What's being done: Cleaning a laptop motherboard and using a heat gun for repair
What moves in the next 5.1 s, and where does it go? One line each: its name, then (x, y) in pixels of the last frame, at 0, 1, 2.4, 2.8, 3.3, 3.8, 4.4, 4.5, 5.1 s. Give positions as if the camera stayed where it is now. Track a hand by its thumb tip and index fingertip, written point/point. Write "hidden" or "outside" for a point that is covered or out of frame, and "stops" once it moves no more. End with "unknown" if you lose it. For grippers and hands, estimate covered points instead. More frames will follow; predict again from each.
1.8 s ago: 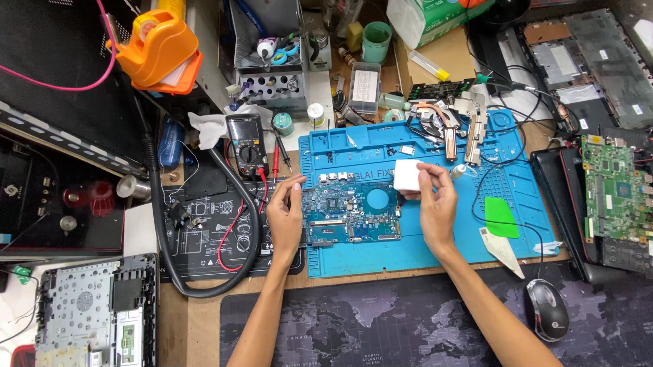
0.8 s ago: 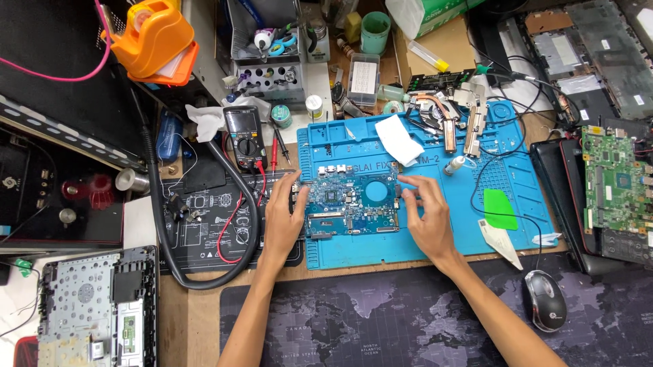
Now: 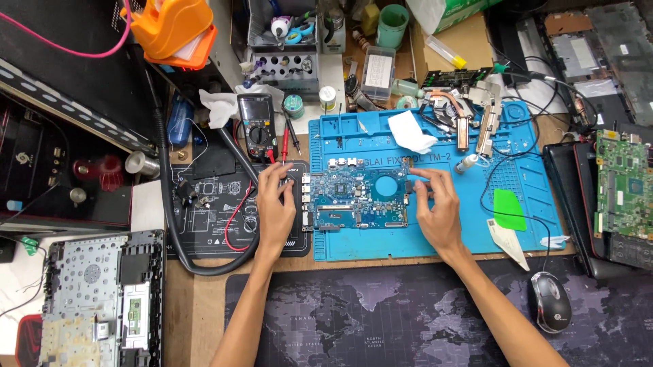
blue laptop motherboard: (355, 199) (362, 198) (361, 214) (340, 202) (292, 224) (198, 250) (136, 294) (134, 293) (116, 289)
left hand: (289, 186)/(293, 164) (317, 194)/(320, 177) (295, 198)/(302, 195) (276, 203)/(280, 194) (310, 276)/(261, 206) (227, 290)/(157, 242) (164, 304)/(100, 281) (161, 302)/(96, 282) (155, 287)/(90, 272)
right hand: (421, 182)/(411, 169) (424, 188)/(413, 177) (415, 205)/(392, 198) (395, 204)/(381, 191) (340, 207)/(329, 205) (224, 224)/(219, 222) (173, 263)/(156, 237) (170, 265)/(152, 238) (194, 260)/(177, 242)

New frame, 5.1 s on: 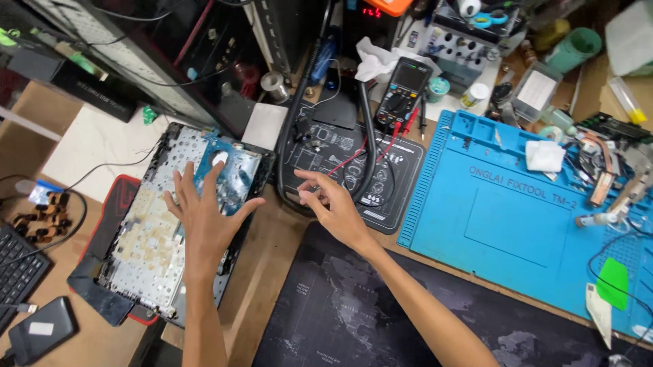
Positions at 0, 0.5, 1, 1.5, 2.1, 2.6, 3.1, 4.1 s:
small needle-tip bottle with white cap: (595, 219) (595, 219) (595, 219) (565, 205) (477, 181) (474, 176) (520, 111) (497, 101)
left hand: (266, 202)/(221, 163) (400, 205)/(399, 184) (473, 185)/(485, 180) (500, 189)/(511, 178) (496, 186)/(506, 172) (490, 183)/(498, 166) (479, 173)/(473, 142) (479, 171)/(486, 161)
right hand: (304, 193)/(295, 171) (427, 185)/(426, 204) (612, 210)/outside (576, 205)/(603, 199) (515, 185)/(519, 177) (503, 177)/(506, 172) (550, 105)/(550, 104) (522, 142)/(527, 129)

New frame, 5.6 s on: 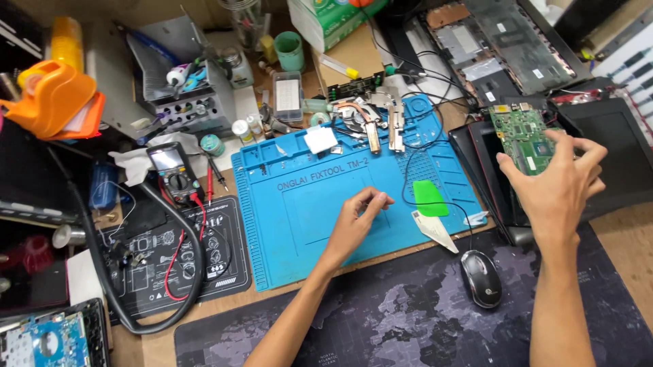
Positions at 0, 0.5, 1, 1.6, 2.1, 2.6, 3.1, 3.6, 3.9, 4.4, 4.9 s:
green laptop motherboard: (525, 141) (407, 172) (329, 207) (289, 221) (287, 223) stops
left hand: (383, 196)/(391, 208) (346, 177)/(368, 169) (290, 201)/(295, 193) (250, 221)/(251, 216) (246, 225)/(250, 222) (251, 225)/(252, 214) (244, 224)/(246, 215) stops
right hand: (503, 161)/(546, 136) (403, 212)/(427, 151) (348, 240)/(350, 181) (320, 245)/(309, 192) (313, 245)/(305, 190) (314, 243)/(309, 192) (328, 205)/(330, 182) (325, 207)/(324, 195) stops

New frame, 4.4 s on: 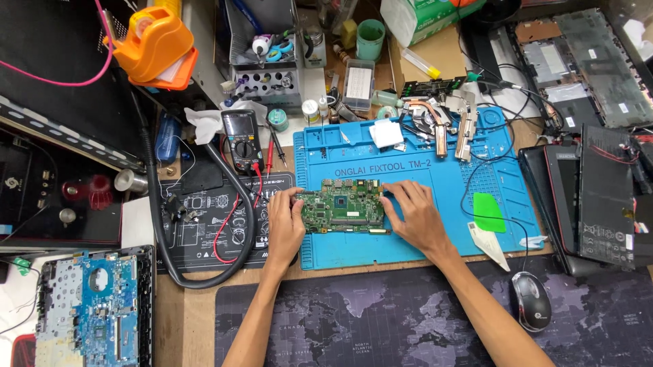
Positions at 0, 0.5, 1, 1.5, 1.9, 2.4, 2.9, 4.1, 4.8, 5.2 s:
small needle-tip bottle with white cap: (323, 108) (323, 108) (323, 108) (323, 108) (323, 108) (323, 108) (323, 108) (376, 142) (402, 175) (401, 187)
right hand: (384, 197)/(383, 188) (383, 198)/(383, 189) (381, 199)/(380, 192) (382, 199)/(382, 193) (381, 200)/(383, 192) (381, 196)/(383, 193) (325, 103)/(328, 85) (378, 121)/(375, 123) (391, 165)/(387, 161) (388, 192)/(398, 156)

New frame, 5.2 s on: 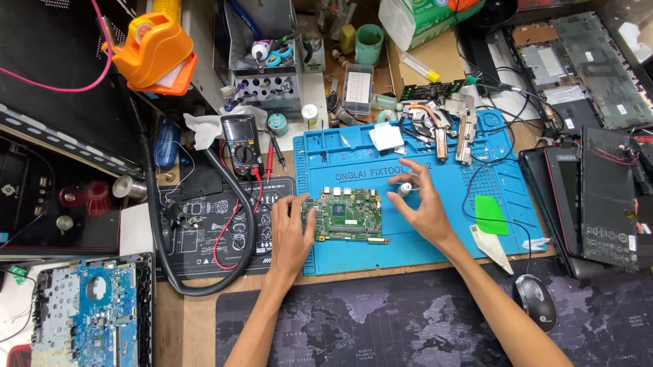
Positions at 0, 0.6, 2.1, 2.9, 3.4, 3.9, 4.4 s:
small needle-tip bottle with white cap: (403, 191) (392, 191) (397, 198) (395, 205) stops
left hand: (312, 210)/(311, 199) (328, 210)/(322, 195) (322, 212)/(313, 193) stops
right hand: (389, 196)/(399, 160) (387, 202)/(396, 185) (398, 201)/(398, 192) (394, 209)/(399, 204) (394, 209)/(399, 204) (393, 210)/(398, 205) (389, 211)/(392, 206)

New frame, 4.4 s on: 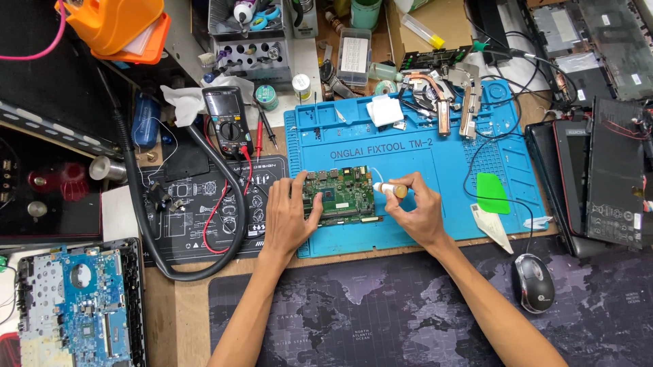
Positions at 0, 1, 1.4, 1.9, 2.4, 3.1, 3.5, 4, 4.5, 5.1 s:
small needle-tip bottle with white cap: (392, 189) (386, 178) (359, 160) (339, 129) (341, 143) (341, 145) stops
left hand: (317, 194)/(306, 174) (315, 193)/(314, 180) (359, 167)/(359, 148) (337, 135)/(339, 127) (338, 143)/(343, 137) (339, 147)/(342, 137) stops
right hand: (388, 191)/(391, 186) (383, 184)/(382, 170) (354, 172)/(355, 154) (376, 136)/(371, 126) (371, 143)/(369, 136) (370, 143)/(365, 138) stops

